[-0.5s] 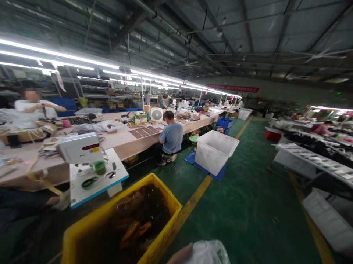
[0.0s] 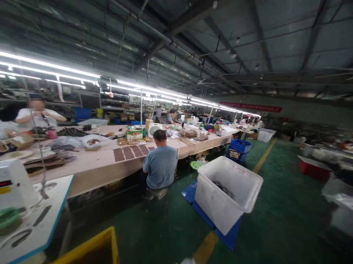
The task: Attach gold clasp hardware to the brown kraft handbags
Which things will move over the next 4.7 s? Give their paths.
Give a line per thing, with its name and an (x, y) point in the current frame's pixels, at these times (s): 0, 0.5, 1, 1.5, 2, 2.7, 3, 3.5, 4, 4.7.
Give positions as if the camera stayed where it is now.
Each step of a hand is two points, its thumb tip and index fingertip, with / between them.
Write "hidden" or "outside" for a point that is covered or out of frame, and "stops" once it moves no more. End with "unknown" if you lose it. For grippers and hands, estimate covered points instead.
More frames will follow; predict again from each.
clear plastic bag: hidden (202, 167) (201, 146) (196, 135) (190, 131) (185, 131) (185, 131) (182, 134) (181, 137) (182, 138)

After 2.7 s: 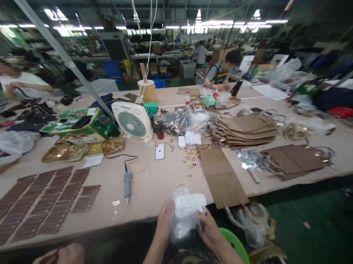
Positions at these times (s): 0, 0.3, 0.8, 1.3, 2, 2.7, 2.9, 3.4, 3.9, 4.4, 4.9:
clear plastic bag: (185, 215) (198, 193) (187, 184) (191, 172) (191, 179) (201, 186) (209, 186) (229, 187) (220, 187) (212, 189) (212, 187)
flat brown handbag: (221, 176) (221, 176) (221, 176) (221, 176) (221, 176) (221, 176) (221, 176) (221, 176) (224, 177) (233, 183) (237, 182)
left hand: (174, 199)/(178, 198) (188, 181)/(188, 187) (176, 172)/(177, 176) (184, 164)/(191, 168) (189, 173)/(186, 172) (196, 178)/(192, 175) unknown
right hand: (195, 212)/(191, 205) (208, 186)/(202, 181) (216, 174)/(213, 172) (212, 167)/(210, 165) (217, 172)/(218, 164) (213, 187)/(211, 181) (228, 182)/(227, 176) (235, 181)/(227, 180) (230, 169)/(232, 165) (241, 172)/(237, 164) (248, 178)/(248, 170)

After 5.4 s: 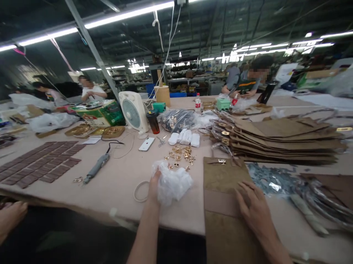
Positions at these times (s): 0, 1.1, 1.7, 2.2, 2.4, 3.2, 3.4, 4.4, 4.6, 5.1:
clear plastic bag: (172, 183) (143, 182) (149, 189) (146, 192) (143, 188) (136, 173) (135, 174) (129, 183) stops
white paper packet: hidden hidden hidden hidden hidden hidden hidden hidden (218, 174) (230, 176)
flat brown handbag: (229, 209) (210, 232) stops
left hand: (161, 167)/(169, 166) (133, 171)/(139, 170) (146, 170)/(151, 170) (143, 172)/(142, 171) (141, 166)/(140, 161) (131, 172)/(134, 168) unknown
right hand: (237, 193)/(237, 183) (195, 180)/(197, 173) (145, 191)/(152, 181) (166, 183)/(167, 182) (165, 182)/(166, 182) (177, 181)/(181, 171) (174, 200)/(178, 177) (190, 187)/(193, 180) (216, 179)/(216, 177) (228, 182)/(226, 174)

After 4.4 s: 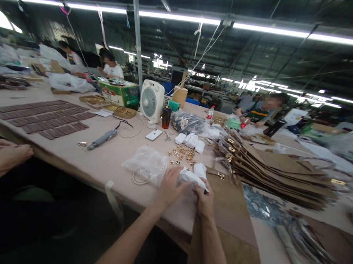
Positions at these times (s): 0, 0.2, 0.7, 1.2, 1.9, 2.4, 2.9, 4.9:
white paper packet: hidden hidden hidden hidden (190, 177) (195, 176) (192, 174) (178, 160)
white paper packet: hidden (219, 182) (230, 187) (219, 182) (214, 177) stops
pile of gold clasps: (183, 155) (183, 155) (183, 155) (183, 155) (183, 155) (184, 151) (187, 151) (188, 147)
left hand: (188, 182)/(185, 167) (179, 181)/(180, 167) (209, 172)/(204, 162) (205, 172)/(206, 166) (180, 176)/(172, 160) (194, 161)/(187, 148) (182, 148)/(184, 147) (167, 151)/(168, 151)
right hand: (196, 183)/(198, 179) (221, 184)/(220, 183) (232, 190)/(230, 183) (217, 186)/(218, 179) (192, 176)/(192, 175) (198, 176)/(198, 173) (193, 176)/(194, 172) (193, 162)/(193, 159)

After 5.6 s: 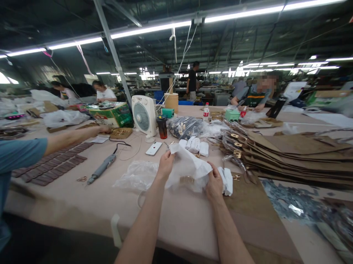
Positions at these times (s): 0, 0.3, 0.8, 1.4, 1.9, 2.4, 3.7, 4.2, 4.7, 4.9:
clear plastic bag: (137, 176) (137, 176) (137, 176) (137, 176) (137, 176) (137, 176) (167, 209) (168, 194) (160, 209) (155, 178)
white paper packet: (188, 167) (188, 162) (176, 142) (168, 204) (178, 220) (170, 223) (164, 205) (170, 194) (158, 205) (159, 176)
small clear pouch of clasps: (188, 181) (187, 180) (184, 180) (186, 167) (185, 163) hidden hidden hidden hidden hidden
left hand: (177, 151)/(179, 152) (176, 144)/(178, 145) (154, 133)/(156, 135) (147, 213)/(150, 206) (160, 225)/(160, 225) (159, 208)/(167, 202) (162, 195)/(168, 186) (181, 221)/(186, 205) (177, 218)/(182, 205) (163, 199)/(168, 189)
right hand: (208, 167)/(208, 163) (201, 170)/(204, 162) (192, 179)/(198, 166) (194, 165)/(190, 162) (192, 152)/(188, 148) (185, 199)/(184, 199) (167, 207)/(167, 195) (177, 191)/(176, 196) unknown

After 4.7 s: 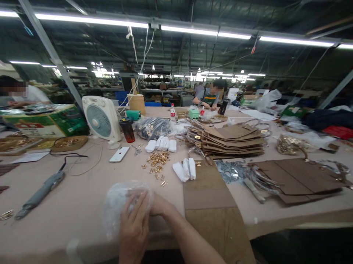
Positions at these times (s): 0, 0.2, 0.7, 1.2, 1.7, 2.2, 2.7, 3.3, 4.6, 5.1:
clear plastic bag: (126, 205) (120, 181) (112, 183) (95, 189) stops
white paper packet: (122, 201) (122, 178) (114, 180) (99, 185) stops
white paper packet: (179, 172) (179, 172) (179, 168) (161, 180) (162, 180) (167, 180) (162, 171) (167, 156) (160, 152) (139, 143)
left hand: (146, 210)/(149, 196) (133, 200)/(137, 189) (132, 205)/(129, 192) (151, 180)/(148, 170) (149, 186)/(146, 175) (161, 187)/(157, 177) (145, 174)/(150, 170) (149, 159)/(152, 160) (140, 146)/(143, 149) (116, 143)/(120, 142)

